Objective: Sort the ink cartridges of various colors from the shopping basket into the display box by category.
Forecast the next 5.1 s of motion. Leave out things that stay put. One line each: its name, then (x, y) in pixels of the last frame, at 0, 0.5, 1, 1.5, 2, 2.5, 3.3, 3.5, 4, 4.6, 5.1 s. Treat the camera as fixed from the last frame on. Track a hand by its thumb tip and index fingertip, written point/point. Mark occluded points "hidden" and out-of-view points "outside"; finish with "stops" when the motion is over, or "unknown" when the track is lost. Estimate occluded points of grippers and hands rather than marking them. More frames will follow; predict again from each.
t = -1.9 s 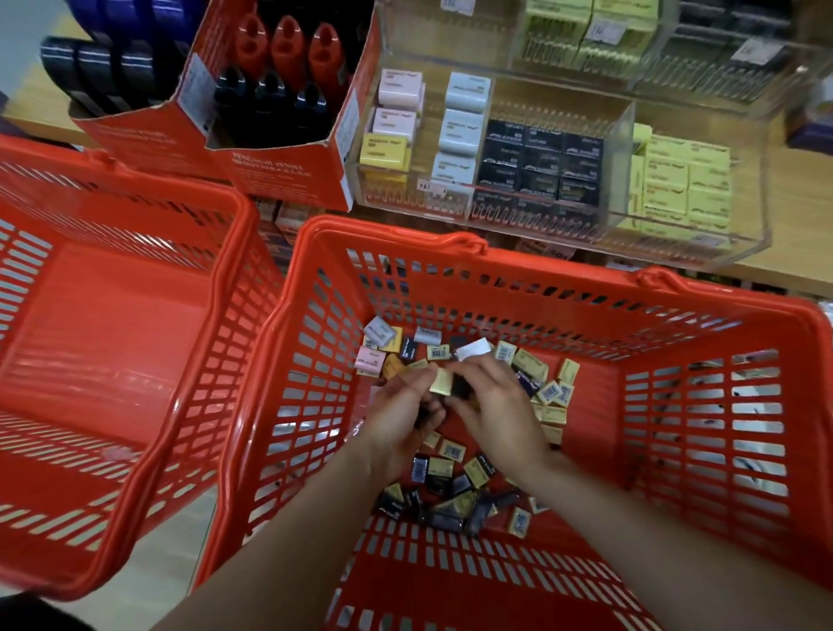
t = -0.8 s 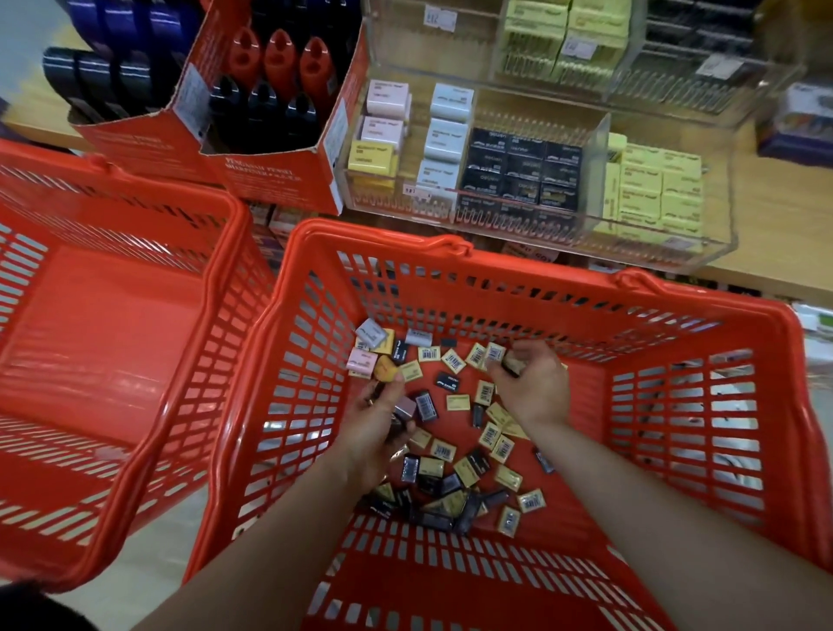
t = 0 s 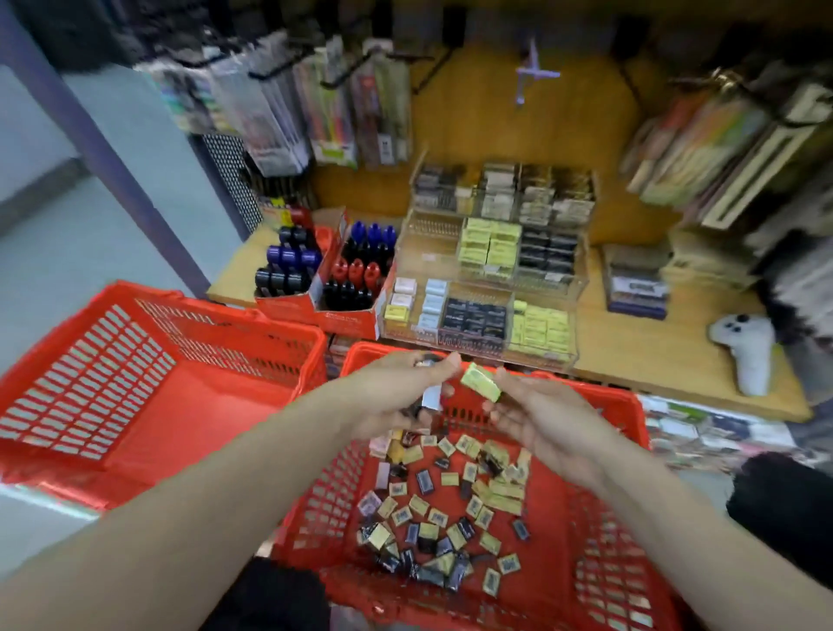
yellow cartridge box: (480, 381) (529, 269) (508, 240) (500, 254) hidden hidden (498, 250) stops
silver and black cartridge box: (432, 396) (491, 310) (452, 257) (460, 267) (485, 236) (495, 233) (502, 183) (499, 184) (490, 175) hidden hidden
silver and black cartridge box: hidden hidden hidden hidden hidden hidden hidden hidden (457, 220) (496, 181) (494, 181)
black cartridge box: hidden hidden hidden hidden (474, 266) (483, 268) (452, 219) (452, 227) (455, 245) stops
left hand: (461, 351)/(455, 371) (523, 269)/(523, 285) (476, 253)/(464, 238) (483, 266)/(479, 242) (474, 187)/(503, 210) (488, 206)/(501, 213) (455, 209)/(446, 206) (456, 219)/(449, 210) (460, 198)/(461, 209) (451, 197)/(457, 205) (461, 204)/(465, 211)
right hand: (491, 372)/(478, 380) (537, 265)/(537, 266) (506, 244)/(522, 234) (512, 242)/(514, 238) (484, 240)/(502, 217) (506, 244)/(496, 219) (513, 179)/(512, 175) (508, 181)/(509, 180) (452, 218)/(449, 206) (493, 178)/(491, 167) (489, 144)/(496, 138)

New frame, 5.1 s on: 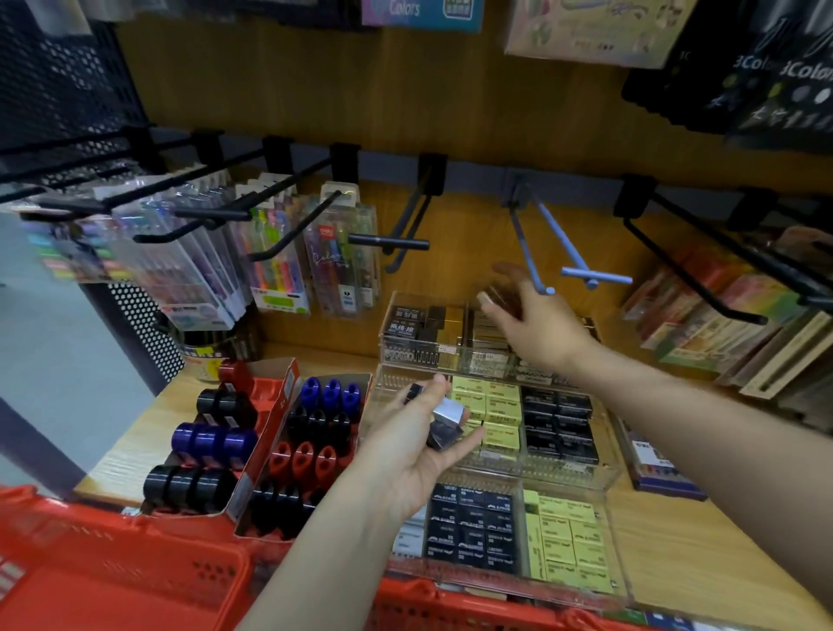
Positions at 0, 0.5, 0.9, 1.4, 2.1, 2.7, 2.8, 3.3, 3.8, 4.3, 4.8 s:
pair of silver Premium boxes: (449, 414) (643, 507) (685, 517) (636, 502) (517, 318) (487, 333) (492, 332) (492, 332) (492, 332) hidden hidden
silver Premium cartridge box: hidden hidden hidden (495, 519) (409, 420) (421, 436) (423, 421) (462, 397) (464, 385) (495, 335) (491, 335)
black box with gold end: (415, 394) hidden hidden hidden hidden hidden hidden (434, 411) (428, 399) (423, 388) (422, 382)
black cartridge box: (442, 433) hidden hidden hidden hidden hidden (425, 437) (457, 438) (452, 438) (448, 401) (442, 403)
left hand: (452, 381)/(456, 386) (598, 466)/(600, 457) (607, 481)/(600, 484) (575, 477)/(547, 458) (443, 384)/(421, 388) (428, 381)/(423, 394) (426, 395)/(426, 392) (463, 403)/(463, 369) (459, 385)/(465, 388) (454, 400)/(444, 374) (443, 390)/(432, 365)
right hand: (481, 301)/(486, 289) (591, 447)/(576, 443) (602, 452)/(594, 457) (581, 533)/(572, 393) (507, 333)/(528, 305) (484, 347)/(483, 339) (484, 346)/(486, 335) (470, 423)/(467, 377) (478, 391)/(467, 375) (504, 331)/(507, 323) (437, 369)/(430, 350)

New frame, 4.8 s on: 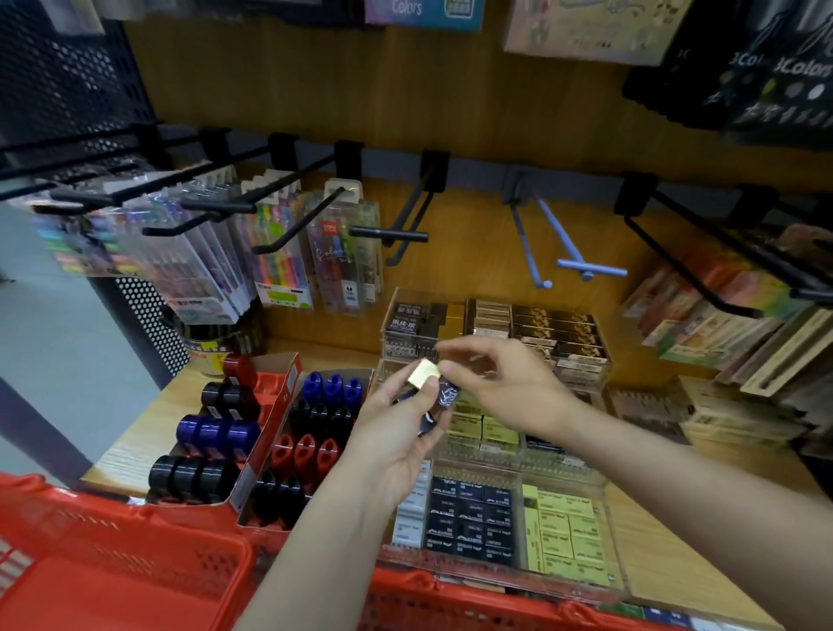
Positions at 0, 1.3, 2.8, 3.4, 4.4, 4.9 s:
black box with gold end: (422, 376) (450, 322) (463, 327) (463, 327) hidden hidden
black cartridge box: (441, 397) (401, 394) (558, 472) (596, 426) (573, 429) (573, 429)
left hand: (443, 384)/(432, 360) (409, 388)/(404, 356) (561, 483)/(564, 433) (517, 510)/(494, 424) (478, 619)/(494, 591) outside
right hand: (437, 363)/(430, 345) (447, 310)/(460, 298) (573, 523)/(583, 475) (600, 438)/(610, 415) (591, 597)/(572, 586) outside

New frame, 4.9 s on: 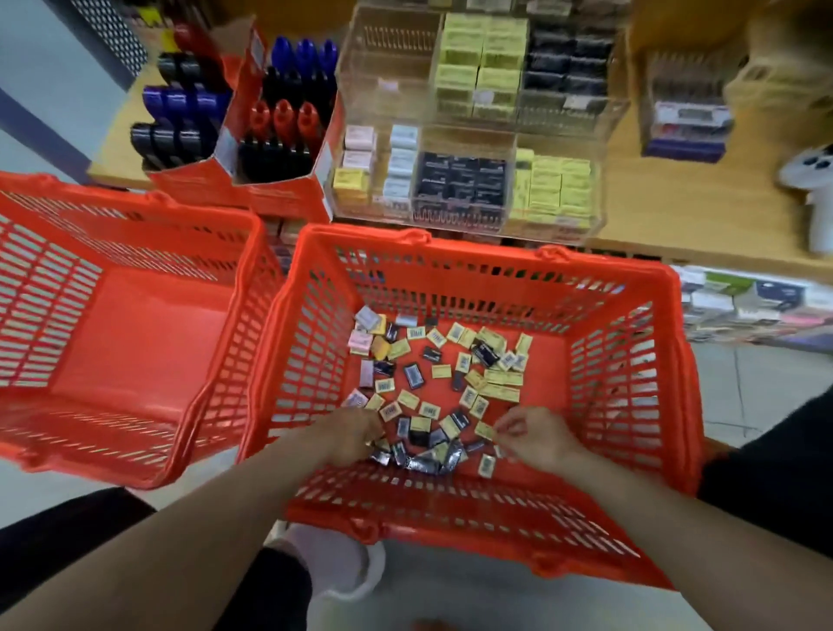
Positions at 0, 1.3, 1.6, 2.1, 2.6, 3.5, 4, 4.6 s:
black and gold patterned packs: hidden (419, 459) (456, 376) (613, 169) (595, 107) (619, 98) outside outside
small black box with shiny end: hidden (383, 383) (385, 347) (525, 200) (509, 169) (480, 113) hidden hidden
left hand: (373, 445)/(380, 431) (386, 387)/(392, 374) (398, 335)/(410, 326) (555, 82)/(558, 175) (560, 21)/(548, 123) (582, 40)/(599, 72) outside/(552, 5) (508, 23)/(528, 21)
right hand: (493, 439)/(495, 438) (411, 466)/(405, 446) (449, 385)/(444, 369) (563, 194)/(557, 143) (646, 73)/(611, 19) (620, 85)/outside (571, 1)/outside outside

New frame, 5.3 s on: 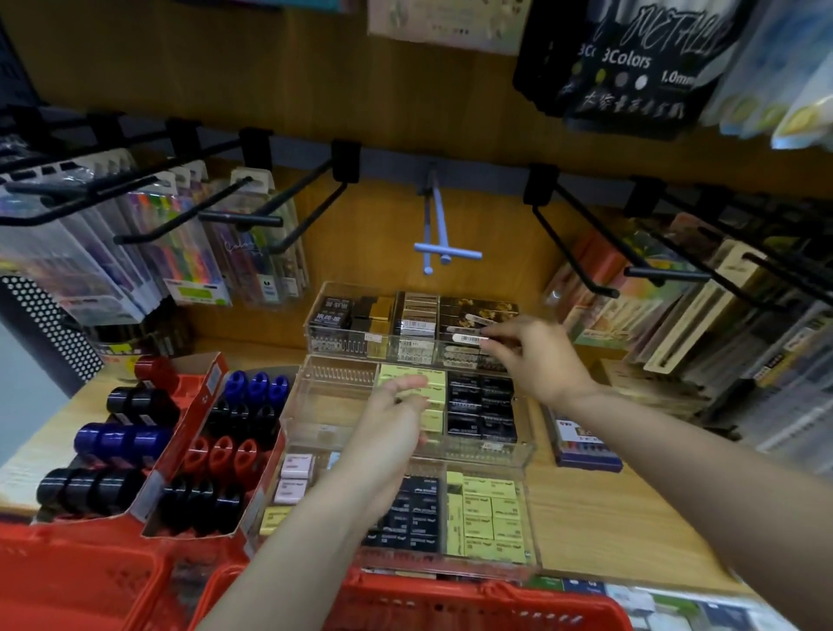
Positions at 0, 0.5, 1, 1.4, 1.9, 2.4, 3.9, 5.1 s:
small black box with shiny end: hidden hidden hidden hidden (383, 325) (455, 350) hidden hidden
left hand: (424, 402)/(432, 381) (408, 334)/(413, 331) (414, 331)/(415, 334) (413, 332)/(414, 336) (396, 335)/(395, 309) (436, 343)/(439, 342) outside outside
right hand: (480, 344)/(480, 330) (476, 332)/(468, 324) (479, 314)/(484, 300) (466, 313)/(463, 301) (460, 354)/(467, 323) (453, 360)/(457, 338) outside outside

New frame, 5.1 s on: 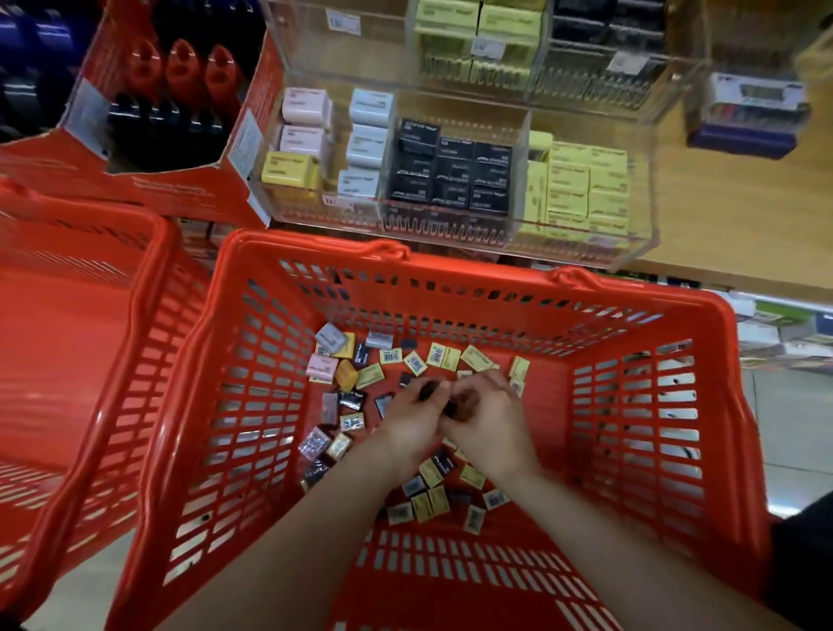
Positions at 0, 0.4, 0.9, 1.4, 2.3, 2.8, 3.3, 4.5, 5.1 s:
black cartridge box: (449, 403) (407, 396) (414, 378) hidden outside (655, 1) (645, 16) (638, 33) (638, 33)
yellow cartridge box: (476, 359) (476, 360) (516, 339) hidden outside (454, 8) outside stops
left hand: (445, 384)/(451, 383) (395, 376)/(412, 378) (404, 360)/(421, 356) unknown
right hand: (437, 412)/(446, 397) (465, 370)/(476, 347) (507, 374)/(519, 332) unknown

